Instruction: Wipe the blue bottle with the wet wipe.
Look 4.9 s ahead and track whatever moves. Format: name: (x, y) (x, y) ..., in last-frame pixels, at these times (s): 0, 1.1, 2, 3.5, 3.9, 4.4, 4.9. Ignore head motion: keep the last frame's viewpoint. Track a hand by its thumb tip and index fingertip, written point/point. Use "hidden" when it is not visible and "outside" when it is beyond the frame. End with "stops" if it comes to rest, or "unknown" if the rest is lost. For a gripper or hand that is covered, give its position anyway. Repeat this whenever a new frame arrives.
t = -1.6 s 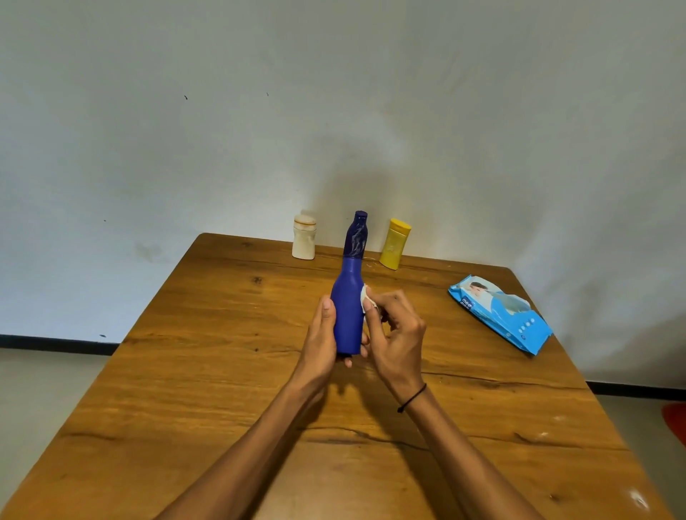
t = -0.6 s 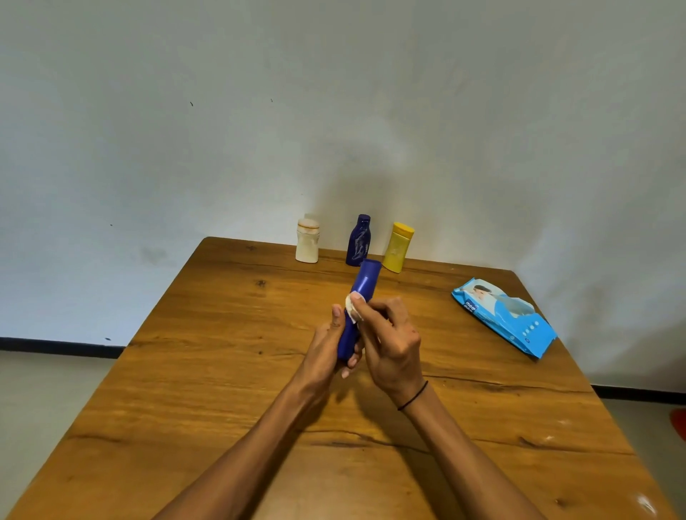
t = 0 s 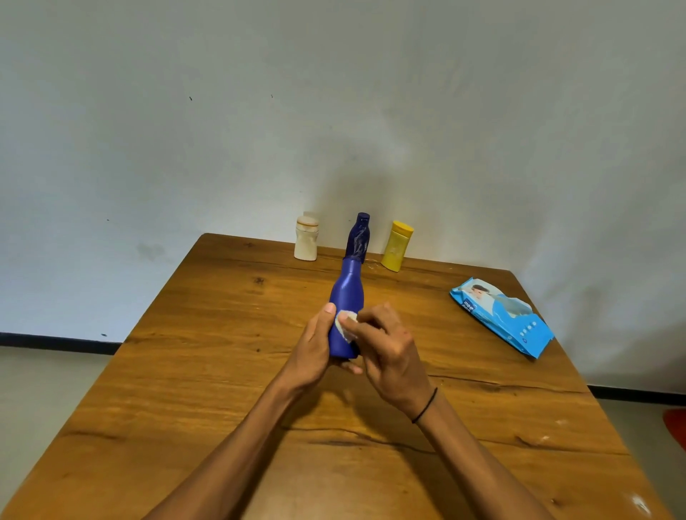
plain blue bottle: (346, 305) (337, 307) (339, 310) (350, 321) (342, 311) (333, 307) (328, 303)
white wet wipe: (345, 324) (336, 337) (341, 345) (362, 290) (360, 324) (362, 327) (363, 330)
left hand: (339, 299)/(355, 316) (325, 296)/(363, 323) (326, 300)/(364, 311) (344, 309)/(362, 335) (327, 300)/(345, 310) (351, 307)/(340, 305) (320, 297)/(342, 294)
right hand: (351, 332)/(345, 312) (348, 343)/(338, 323) (357, 353)/(342, 337) (362, 292)/(362, 292) (361, 308)/(356, 318) (351, 321)/(342, 324) (358, 314)/(351, 329)

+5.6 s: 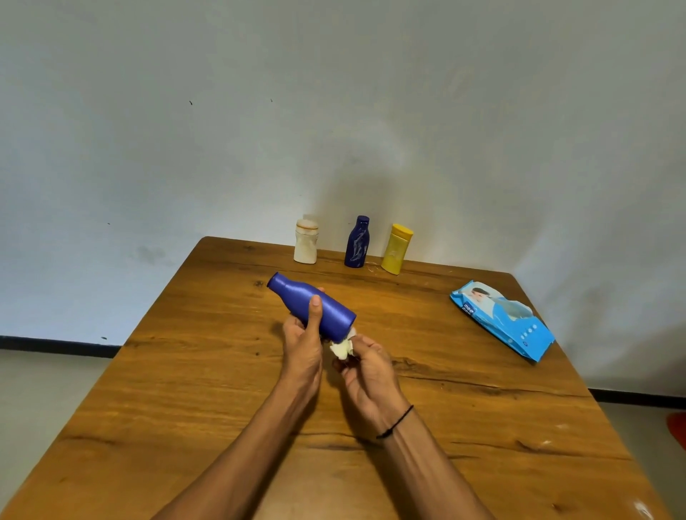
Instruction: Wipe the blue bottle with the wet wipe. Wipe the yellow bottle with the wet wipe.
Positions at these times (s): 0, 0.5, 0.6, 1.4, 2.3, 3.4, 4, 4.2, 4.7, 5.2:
plain blue bottle: (313, 307) (345, 294) (355, 288) (438, 256) (436, 256) (429, 255) stops
yellow bottle: (397, 249) (397, 249) (397, 249) (397, 249) (397, 249) (398, 256) (364, 296) (360, 295) (331, 303) (327, 304)
white wet wipe: (343, 346) (373, 330) (380, 326) (415, 300) (414, 299) (421, 299) (402, 313) (395, 318) (377, 329) (357, 341)
left hand: (318, 300)/(323, 298) (353, 293)/(343, 283) (363, 289)/(354, 276) (432, 263)/(434, 245) (451, 245)/(435, 226) (395, 229)/(398, 219) (354, 265)/(357, 254) (337, 264)/(343, 251) (318, 307)/(338, 313) (319, 308)/(344, 314)
right hand: (343, 341)/(335, 333) (378, 331)/(370, 326) (387, 326)/(380, 324) (415, 301)/(420, 292) (415, 302)/(420, 294) (423, 301)/(430, 290) (353, 320)/(378, 315) (349, 320)/(375, 319) (307, 331)/(341, 331) (329, 328)/(337, 334)

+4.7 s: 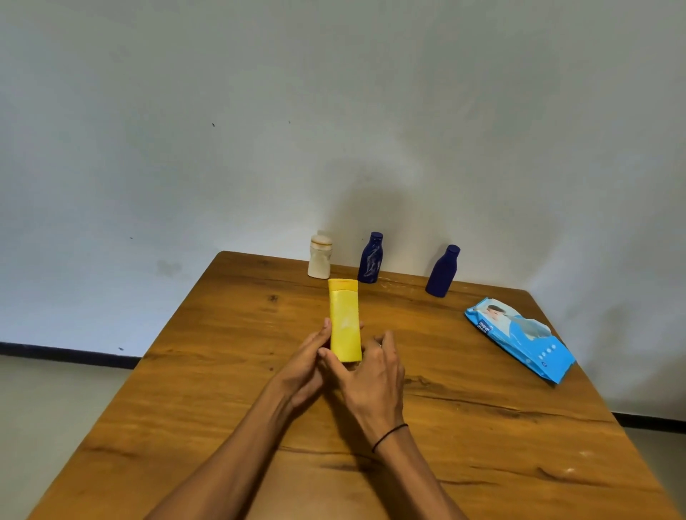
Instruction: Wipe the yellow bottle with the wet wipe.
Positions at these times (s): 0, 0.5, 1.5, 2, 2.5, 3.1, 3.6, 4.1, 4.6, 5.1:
yellow bottle: (345, 319) (342, 321) (335, 333) (332, 334) (344, 340) (350, 339) (358, 341) (361, 342) (349, 329) (341, 329)
white wet wipe: (392, 347) (373, 359) (350, 294) (325, 361) (344, 299) (351, 300) (360, 315) (369, 321) (351, 356) (343, 347)
left hand: (333, 324)/(352, 329) (335, 325)/(358, 330) (324, 337)/(357, 337) (325, 343)/(353, 343) (336, 347)/(366, 345) (347, 350)/(369, 348) (368, 354)/(364, 370) (367, 359)/(371, 353) (341, 334)/(367, 334) (333, 342)/(360, 338)
right hand: (323, 348)/(355, 348) (344, 345)/(352, 351) (357, 294)/(348, 280) (335, 377)/(320, 355) (349, 326)/(351, 294) (358, 321)/(354, 289) (367, 326)/(360, 307) (370, 324)/(367, 308) (358, 356)/(354, 335) (349, 351)/(343, 335)

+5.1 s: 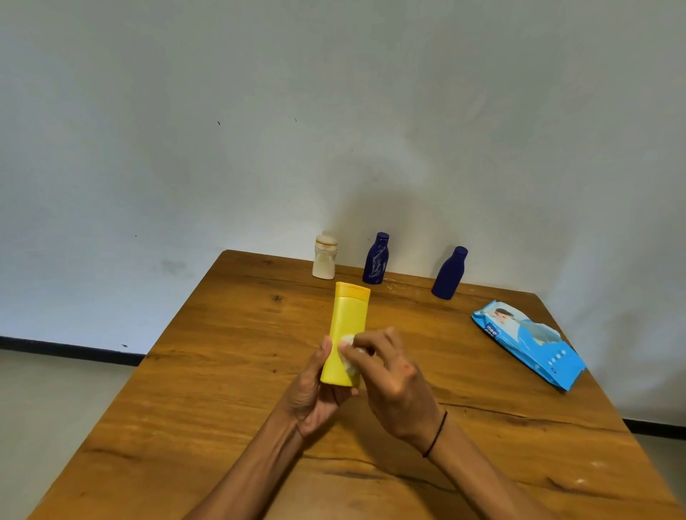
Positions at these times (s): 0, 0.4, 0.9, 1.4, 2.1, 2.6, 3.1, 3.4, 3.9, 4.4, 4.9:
yellow bottle: (346, 332) (354, 342) (350, 334) (346, 326) (339, 326) (345, 327) (356, 321) (343, 324) (344, 328) (355, 337) (361, 344)
white wet wipe: (348, 352) (353, 311) (348, 350) (342, 361) (355, 358) (372, 358) (376, 359) (378, 364) (352, 361) (363, 290) (360, 295)
left hand: (338, 346)/(366, 342) (352, 357)/(373, 349) (346, 349)/(370, 339) (339, 336)/(364, 336) (328, 333)/(357, 333) (333, 335)/(357, 331) (352, 328)/(356, 320) (342, 332)/(344, 311) (332, 337)/(326, 310) (336, 336)/(339, 311) (343, 344)/(371, 346)
right hand: (354, 356)/(348, 339) (350, 334)/(354, 299) (354, 357)/(346, 336) (347, 365)/(339, 352) (358, 358)/(354, 345) (349, 359)/(360, 344) (365, 360)/(375, 344) (364, 361)/(361, 329) (360, 367)/(355, 353) (367, 305)/(370, 286) (364, 318)/(365, 289)

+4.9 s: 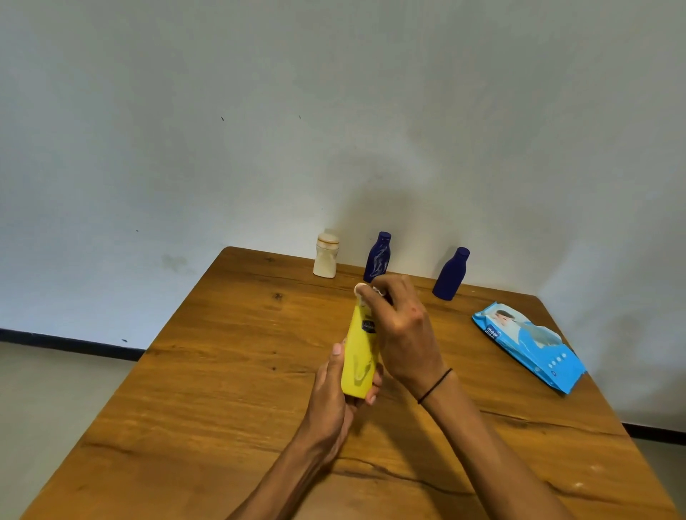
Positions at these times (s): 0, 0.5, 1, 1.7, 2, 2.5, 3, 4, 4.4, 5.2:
yellow bottle: (361, 343) (358, 346) (354, 343) (352, 336) (345, 335) (342, 335) (340, 336) (343, 335) (344, 334) (338, 332)
white wet wipe: (361, 294) (356, 307) (360, 317) (355, 294) (351, 330) (343, 343) (332, 368) (343, 362) (349, 335) (327, 361)
left hand: (343, 343)/(371, 345) (339, 346)/(370, 350) (336, 348)/(367, 348) (336, 339)/(367, 337) (327, 334)/(358, 332) (324, 336)/(355, 335) (311, 338)/(355, 342) (312, 341)/(350, 342) (317, 334)/(354, 331) (296, 338)/(348, 335)
right hand: (365, 317)/(367, 287) (360, 332)/(361, 304) (363, 332)/(363, 307) (363, 305)/(359, 287) (359, 337)/(352, 322) (353, 351)/(344, 336) (344, 374)/(331, 362) (348, 371)/(342, 354) (350, 322)/(353, 311) (336, 364)/(331, 353)

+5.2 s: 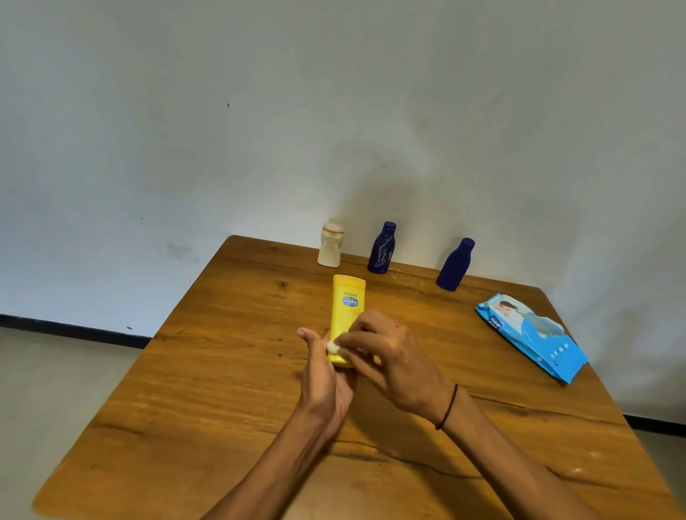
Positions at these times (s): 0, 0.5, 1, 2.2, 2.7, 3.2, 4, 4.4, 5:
yellow bottle: (345, 319) (362, 331) (354, 325) (350, 321) (351, 323) (347, 321) (353, 329) (356, 320) (357, 320)
white wet wipe: (334, 347) (352, 287) (340, 345) (335, 329) (352, 283) (344, 354) (381, 313) (378, 306) (360, 279)
left hand: (304, 325)/(354, 323) (331, 332)/(377, 341) (319, 331)/(361, 334) (321, 328)/(359, 327) (324, 325)/(363, 333) (322, 326)/(351, 328) (331, 328)/(366, 340) (369, 328)/(334, 288) (354, 322)/(360, 303)
right hand: (344, 350)/(339, 340) (359, 295)/(363, 287) (348, 349)/(346, 339) (347, 331)/(343, 323) (362, 285)/(362, 280) (355, 352)/(351, 346) (359, 307)/(360, 320) (357, 296)/(360, 309) (369, 285)/(366, 276)

